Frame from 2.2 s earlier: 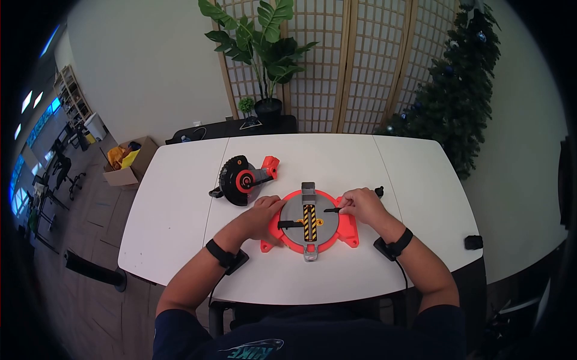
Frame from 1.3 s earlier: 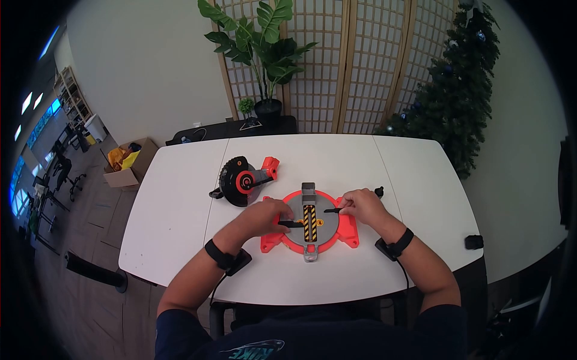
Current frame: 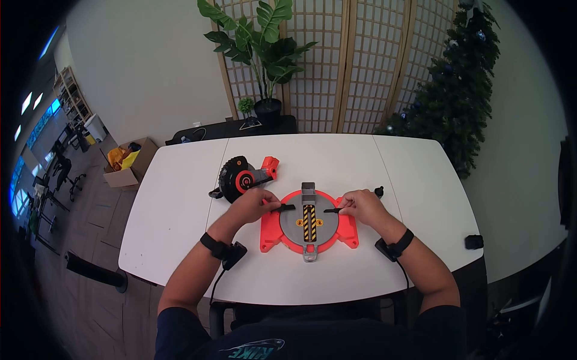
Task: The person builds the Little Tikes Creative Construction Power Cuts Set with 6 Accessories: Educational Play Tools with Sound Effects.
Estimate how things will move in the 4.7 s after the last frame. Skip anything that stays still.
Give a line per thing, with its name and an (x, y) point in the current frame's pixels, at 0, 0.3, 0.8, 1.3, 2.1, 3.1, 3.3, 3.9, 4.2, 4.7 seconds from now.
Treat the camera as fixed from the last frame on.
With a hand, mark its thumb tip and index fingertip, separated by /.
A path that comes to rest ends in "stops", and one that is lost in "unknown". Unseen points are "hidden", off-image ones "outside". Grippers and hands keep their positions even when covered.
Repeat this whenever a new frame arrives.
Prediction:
left hand: (277, 203)/(276, 204) (277, 207)/(276, 204) (278, 212)/(272, 206) (277, 215)/(273, 209) (277, 215)/(272, 209) (283, 239)/(284, 201) (283, 239)/(284, 201) (269, 210)/(269, 184) (240, 182)/(234, 161) (233, 176)/(219, 178)

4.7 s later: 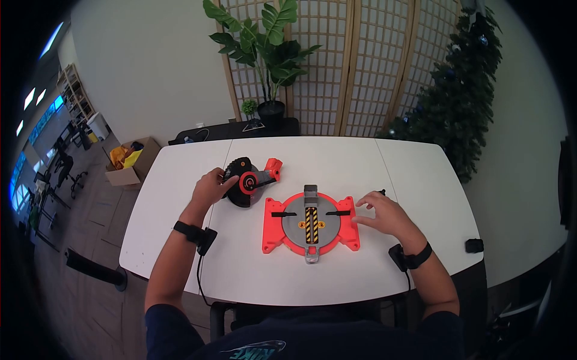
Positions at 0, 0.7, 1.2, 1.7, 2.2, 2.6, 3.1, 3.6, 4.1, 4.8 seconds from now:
black and orange toy saw head: (249, 181) (257, 177) (287, 191) (300, 190) (297, 202) (302, 195) (304, 200) (323, 175) (323, 176) (315, 197)
left hand: (237, 176)/(222, 178) (239, 167)/(232, 171) (278, 215)/(266, 193) (281, 207)/(253, 165) (252, 173)/(263, 180) (270, 172)/(274, 176) (292, 191)/(287, 184) (274, 177)/(275, 167) (304, 210)/(302, 208) (281, 206)/(266, 194)
right hand: (354, 219)/(360, 205) (346, 216)/(352, 200) (337, 188)/(341, 182) (348, 186)/(350, 183) (344, 197)/(346, 183) (331, 203)/(336, 165) (319, 203)/(317, 175) (349, 181)/(353, 154) (348, 182)/(345, 172) (341, 208)/(346, 196)

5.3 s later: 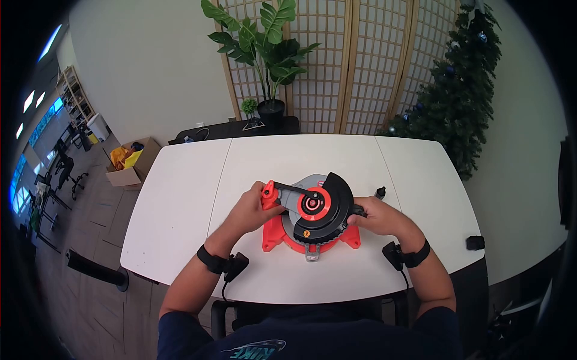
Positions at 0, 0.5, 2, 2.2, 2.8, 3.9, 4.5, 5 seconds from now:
orange toy saw base with gray turntable: (312, 247) (312, 247) (312, 247) (312, 247) (312, 247) (312, 247) (311, 219) (311, 219)
black and orange toy saw head: (315, 205) (316, 191) (316, 185) (319, 178) (322, 171) (316, 180) stops
left hand: (284, 206)/(269, 193) (284, 197)/(271, 180) (291, 195)/(282, 190) (297, 192)/(286, 179) (308, 185)/(304, 169) (312, 196)/(306, 170) (305, 196)/(300, 170) (308, 196)/(310, 169)
right hand: (343, 219)/(342, 211) (342, 213)/(347, 197) (333, 208)/(357, 188) (330, 196)/(358, 182) (324, 182)/(358, 171) (312, 196)/(345, 179) (315, 194)/(343, 173) (315, 179)/(344, 172)

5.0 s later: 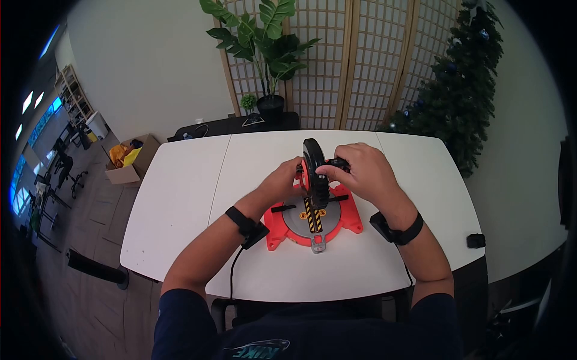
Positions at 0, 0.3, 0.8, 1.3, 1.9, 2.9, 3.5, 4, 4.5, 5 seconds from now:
black and orange toy saw head: (316, 173) (316, 175) (316, 181) (316, 183) (316, 181) (317, 187) (317, 191) (318, 198) stops
left hand: (309, 192)/(311, 165) (308, 191)/(310, 167) (306, 188)/(309, 172) (303, 190)/(308, 172) (303, 192)/(309, 172) (303, 194)/(308, 171) (303, 200)/(307, 170) (293, 232)/(281, 192) (292, 238)/(284, 193) (291, 238)/(284, 193)
right hand: (317, 174)/(346, 167) (316, 168)/(346, 169) (316, 180)/(344, 177) (317, 184)/(342, 179) (317, 178)/(342, 177) (319, 191)/(341, 188) (321, 198)/(342, 198) (320, 223)/(346, 213) (318, 248)/(341, 223) (327, 240)/(341, 217)

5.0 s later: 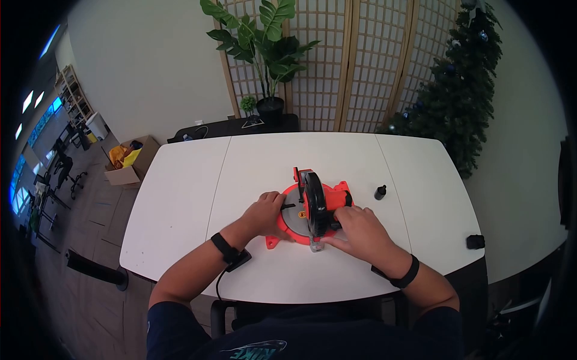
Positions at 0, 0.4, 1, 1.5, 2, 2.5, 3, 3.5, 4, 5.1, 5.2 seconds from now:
orange toy saw base with gray turntable: (310, 214) (311, 213) (311, 213) (312, 212) (310, 210) (309, 207) (308, 203) (309, 202) (309, 200) stops
black and orange toy saw head: (316, 200) (317, 184) (318, 183) (318, 183) (317, 180) (314, 176) (312, 166) (313, 163) (314, 161) (313, 156) (313, 155)
small black screw knob: (380, 193) (380, 193) (380, 193) (380, 193) (380, 193) (380, 193) (380, 193) (380, 193) (380, 191) (331, 237) (325, 245)
left hand: (290, 239)/(283, 195) (289, 239)/(285, 194) (289, 238)/(284, 194) (280, 239)/(280, 192) (279, 232)/(279, 190) (281, 230)/(286, 187) (278, 222)/(287, 187) (281, 224)/(285, 187) stops
right hand: (326, 241)/(340, 219) (343, 191)/(347, 176) (343, 187)/(351, 162) (353, 190)/(353, 171) (345, 227)/(342, 189) (343, 224)/(344, 187) (343, 221)/(344, 179) (344, 211)/(346, 179) (374, 195)/(379, 180) (330, 241)/(331, 228) (326, 244)/(324, 235)

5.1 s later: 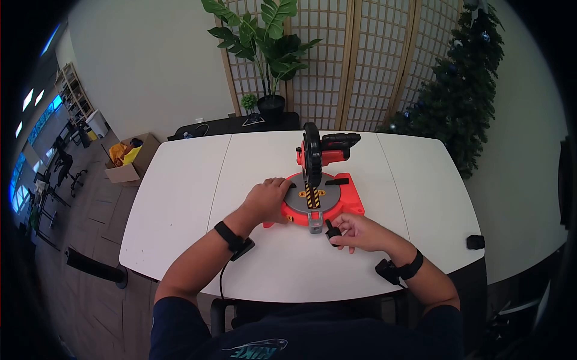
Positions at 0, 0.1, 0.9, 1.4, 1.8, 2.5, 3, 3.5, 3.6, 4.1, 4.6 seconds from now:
small black screw knob: (334, 234) (328, 242) (322, 237) stops
right hand: (332, 238)/(333, 225) (327, 242)/(325, 232) (323, 231)/(316, 236) stops

